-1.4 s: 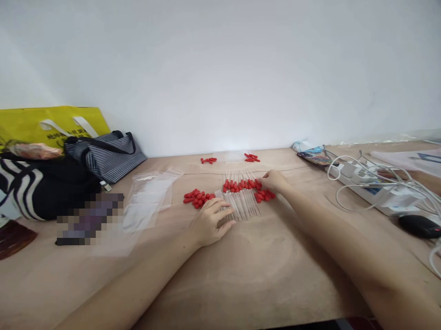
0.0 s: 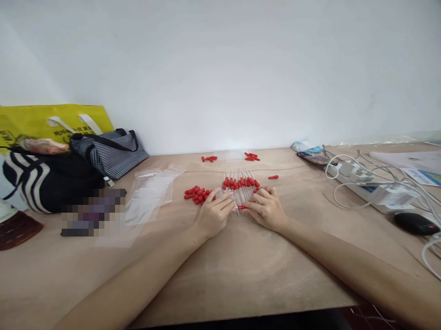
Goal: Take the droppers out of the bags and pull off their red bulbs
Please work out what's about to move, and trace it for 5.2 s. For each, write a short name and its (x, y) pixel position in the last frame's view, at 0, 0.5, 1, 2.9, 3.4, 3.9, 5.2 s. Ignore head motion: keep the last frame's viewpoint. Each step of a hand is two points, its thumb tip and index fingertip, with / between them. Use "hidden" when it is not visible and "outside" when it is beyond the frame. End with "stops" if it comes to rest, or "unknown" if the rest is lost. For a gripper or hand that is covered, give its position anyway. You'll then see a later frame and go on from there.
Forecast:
clear glass dropper tube: (232, 208) (232, 209) (225, 190) hidden hidden hidden hidden
red rubber bulb: (243, 207) (243, 208) (262, 182) hidden hidden hidden hidden
clear glass dropper tube: hidden hidden hidden (254, 175) (237, 203) (234, 208) (232, 188)
red rubber bulb: hidden hidden hidden (260, 180) (249, 203) (245, 207) (270, 175)
left hand: (234, 208)/(239, 206) (233, 208)/(237, 210) (220, 200)/(228, 189) (230, 211)/(230, 202) (235, 209)/(236, 198) (236, 209)/(236, 210) (222, 195)/(231, 188)
right hand: (243, 209)/(242, 206) (249, 208)/(245, 210) (264, 184)/(261, 182) (259, 180)/(262, 182) (252, 205)/(249, 203) (244, 209)/(244, 207) (272, 178)/(271, 174)

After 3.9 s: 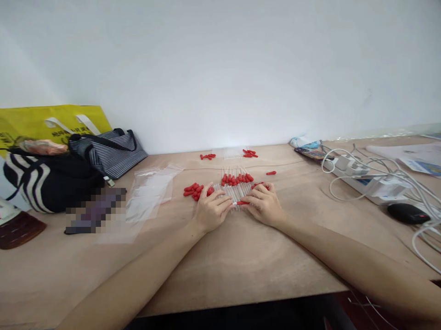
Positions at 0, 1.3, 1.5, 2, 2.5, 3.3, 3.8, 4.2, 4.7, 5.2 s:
clear glass dropper tube: (232, 204) (229, 184) (236, 188) hidden hidden hidden hidden hidden hidden hidden
red rubber bulb: (243, 203) (267, 171) (268, 174) hidden hidden hidden hidden hidden hidden hidden
clear glass dropper tube: hidden hidden hidden hidden hidden (246, 171) (246, 169) (230, 203) (229, 205) (217, 199)
red rubber bulb: hidden hidden hidden hidden hidden (251, 178) (250, 174) (241, 202) (239, 205) (249, 198)
left hand: (233, 205)/(234, 206) (220, 192)/(228, 185) (232, 190)/(238, 187) (252, 202)/(244, 201) (259, 223)/(258, 207) (244, 209)/(247, 201) (231, 209)/(234, 203) (229, 205)/(233, 200) (229, 205)/(232, 206) (221, 203)/(223, 206)
right hand: (242, 205)/(242, 202) (269, 174)/(268, 170) (268, 175)/(269, 176) (262, 180)/(266, 183) (261, 180)/(263, 184) (250, 175)/(255, 179) (253, 174)/(254, 180) (245, 204)/(246, 204) (239, 206)/(239, 204) (248, 200)/(249, 203)

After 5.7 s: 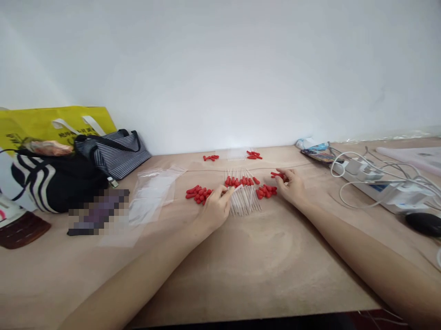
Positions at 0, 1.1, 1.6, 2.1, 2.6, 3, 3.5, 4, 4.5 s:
clear glass dropper tube: hidden hidden (251, 174) (244, 171) (230, 207) (229, 209) (229, 210) (231, 210) (216, 188)
red rubber bulb: hidden (255, 180) (256, 180) (255, 178) (239, 207) (238, 208) (239, 209) (240, 209) (259, 185)
left hand: (228, 197)/(236, 190) (259, 207)/(253, 206) (218, 209)/(222, 208) (219, 208)/(222, 193) (228, 208)/(231, 207) (227, 207)/(229, 208) (225, 208)/(228, 211) (226, 210)/(228, 212) (208, 197)/(213, 191)
right hand: (277, 176)/(275, 172) (277, 180)/(275, 185) (255, 179)/(259, 178) (256, 182)/(251, 179) (245, 209)/(237, 205) (240, 209)/(239, 207) (246, 208)/(243, 211) (246, 211)/(242, 211) (262, 188)/(259, 187)

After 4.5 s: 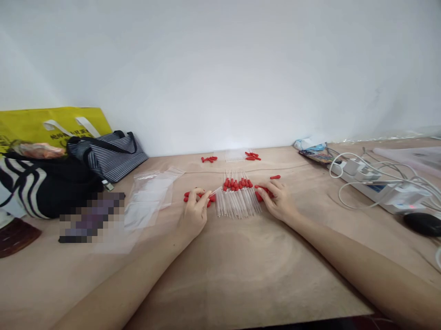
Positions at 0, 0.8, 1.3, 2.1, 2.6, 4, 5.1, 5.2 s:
clear glass dropper tube: hidden hidden hidden hidden (224, 176) (233, 214) stops
red rubber bulb: hidden hidden hidden hidden (225, 182) (223, 214) (224, 220) (219, 218)
left hand: (207, 200)/(212, 193) (236, 212)/(234, 209) (238, 226)/(236, 207) (223, 188)/(220, 186) (230, 181)/(223, 185) (223, 217)/(224, 216) (221, 221)/(227, 224) (214, 218)/(218, 222)
right hand: (262, 190)/(258, 189) (272, 183)/(273, 183) (283, 176)/(281, 176) (270, 180)/(270, 183) (274, 173)/(269, 181) (233, 215)/(232, 213) (236, 218)/(235, 217) (243, 215)/(240, 214)

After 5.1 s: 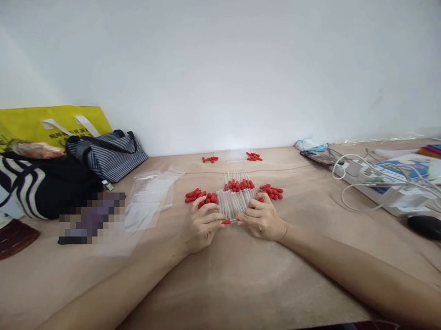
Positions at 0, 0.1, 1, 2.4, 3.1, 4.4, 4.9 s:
clear glass dropper tube: (236, 221) (234, 218) (241, 193) hidden hidden hidden hidden
red rubber bulb: (226, 222) (222, 219) (186, 196) hidden hidden hidden hidden
clear glass dropper tube: hidden hidden hidden (244, 176) (229, 209) (215, 197) (229, 198)
red rubber bulb: hidden hidden hidden hidden (240, 209) (265, 179) (263, 187)
left hand: (224, 223)/(229, 226) (216, 220)/(221, 224) (197, 197)/(192, 196) (190, 198)/(190, 195) (225, 207)/(228, 202) (211, 209)/(219, 195) (228, 200)/(234, 197)
right hand: (239, 220)/(237, 219) (245, 216)/(243, 215) (244, 195)/(240, 196) (246, 180)/(248, 180) (244, 210)/(249, 212) (267, 184)/(262, 179) (262, 187)/(265, 188)

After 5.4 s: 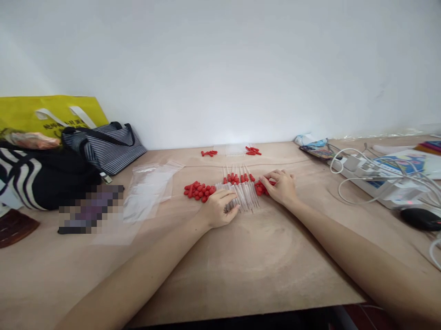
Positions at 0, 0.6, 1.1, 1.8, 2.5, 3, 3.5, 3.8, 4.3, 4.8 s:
clear glass dropper tube: hidden (247, 171) (242, 182) (230, 205) (229, 209) (220, 199) (224, 181) (241, 189) hidden hidden
red rubber bulb: hidden (252, 178) (248, 187) (240, 204) (240, 209) (253, 194) (275, 170) (276, 177) hidden hidden
left hand: (238, 205)/(240, 198) (236, 210)/(235, 190) (234, 207)/(229, 183) (228, 207)/(230, 202) (225, 207)/(225, 211) (216, 204)/(218, 202) (220, 191)/(231, 182) (240, 189)/(243, 189) (256, 202)/(248, 197) (262, 216)/(258, 201)
right hand: (261, 178)/(263, 182) (249, 176)/(255, 178) unknown

